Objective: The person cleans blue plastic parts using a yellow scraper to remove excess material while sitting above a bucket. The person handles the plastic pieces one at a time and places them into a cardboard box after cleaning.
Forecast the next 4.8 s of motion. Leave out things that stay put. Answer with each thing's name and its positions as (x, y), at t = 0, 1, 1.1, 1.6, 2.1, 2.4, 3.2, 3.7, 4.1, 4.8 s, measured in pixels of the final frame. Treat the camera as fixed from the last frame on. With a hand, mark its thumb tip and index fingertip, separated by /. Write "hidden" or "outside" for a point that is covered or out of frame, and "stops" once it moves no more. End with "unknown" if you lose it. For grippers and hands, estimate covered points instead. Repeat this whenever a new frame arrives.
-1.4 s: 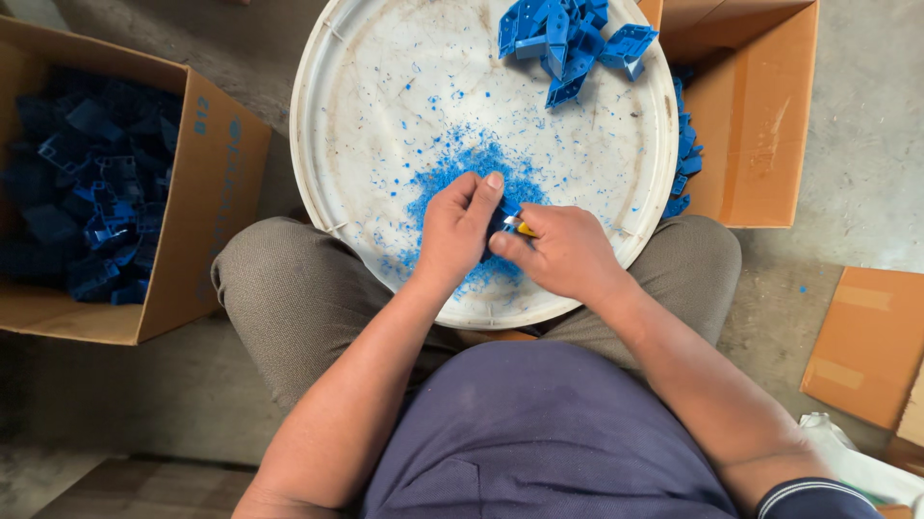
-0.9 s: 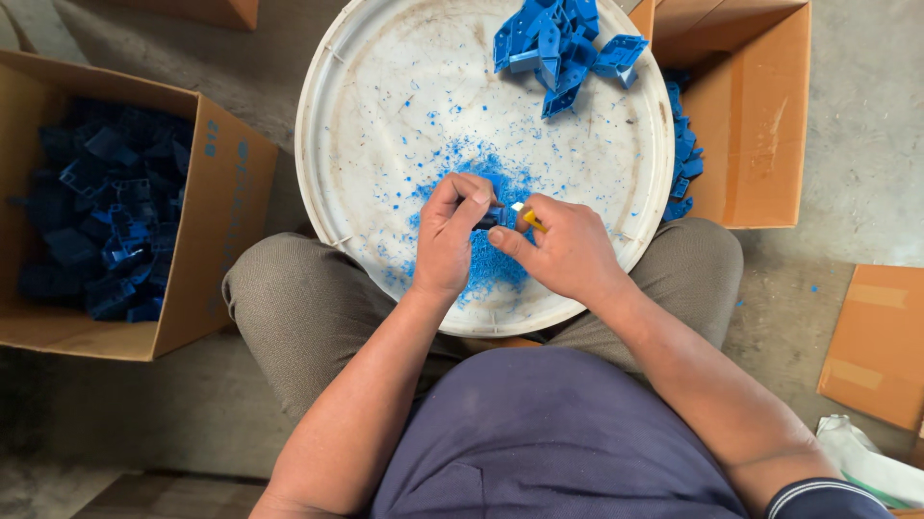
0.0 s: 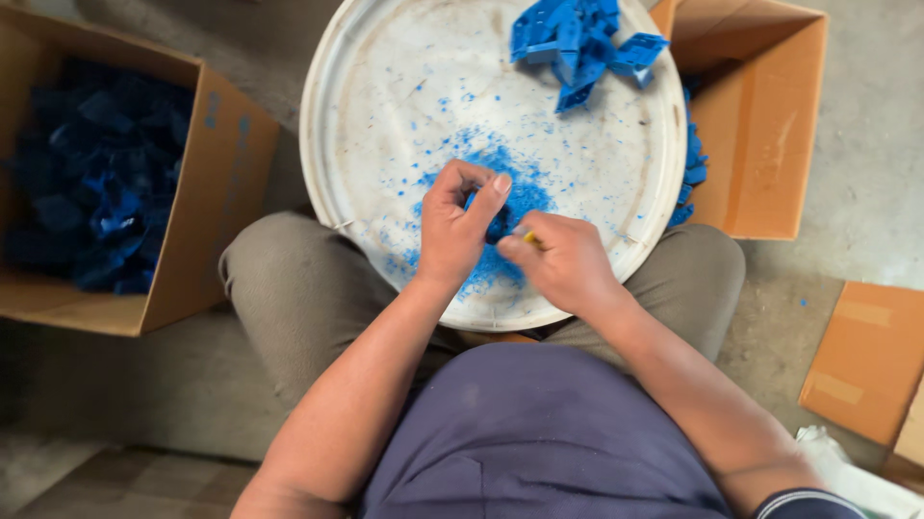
yellow scraper: (530, 238) (501, 235) (501, 235) (506, 233) (533, 212) (539, 223) (528, 226) (527, 229) (524, 237) (523, 243)
left hand: (501, 183)/(488, 194) (484, 166)/(470, 205) (484, 166)/(470, 205) (491, 171)/(471, 207) (493, 172)/(494, 183) (508, 181)/(502, 203) (512, 185)/(499, 209) (514, 186)/(497, 211) (511, 182)/(498, 209) (510, 178)/(497, 206)
right hand: (503, 242)/(522, 243) (506, 237)/(503, 230) (507, 238)/(503, 230) (500, 241)/(506, 223) (533, 215)/(526, 202) (500, 255)/(526, 220) (482, 277)/(530, 228) (484, 283)/(527, 231) (484, 275)/(526, 244) (484, 272)/(525, 247)

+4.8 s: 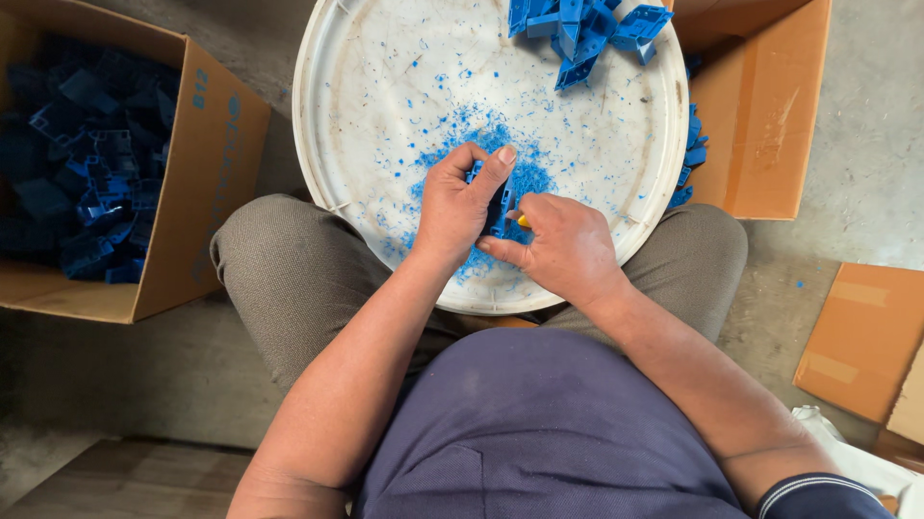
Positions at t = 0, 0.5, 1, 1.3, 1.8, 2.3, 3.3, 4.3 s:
blue plastic part: (497, 203) (493, 205) (492, 202) (491, 200) (493, 182) (493, 183) (495, 196) (495, 199)
left hand: (509, 153)/(495, 182) (501, 150)/(493, 179) (500, 148)/(491, 180) (493, 146)/(487, 178) (463, 135)/(475, 163) (463, 137)/(473, 166) (486, 149)/(483, 171) (483, 144)/(479, 173)
right hand: (482, 251)/(524, 225) (480, 249)/(525, 226) (479, 248)/(527, 225) (480, 248)/(530, 236) (491, 216)/(535, 225) (492, 218)/(528, 229) (515, 222)/(525, 225) (486, 240)/(516, 210)

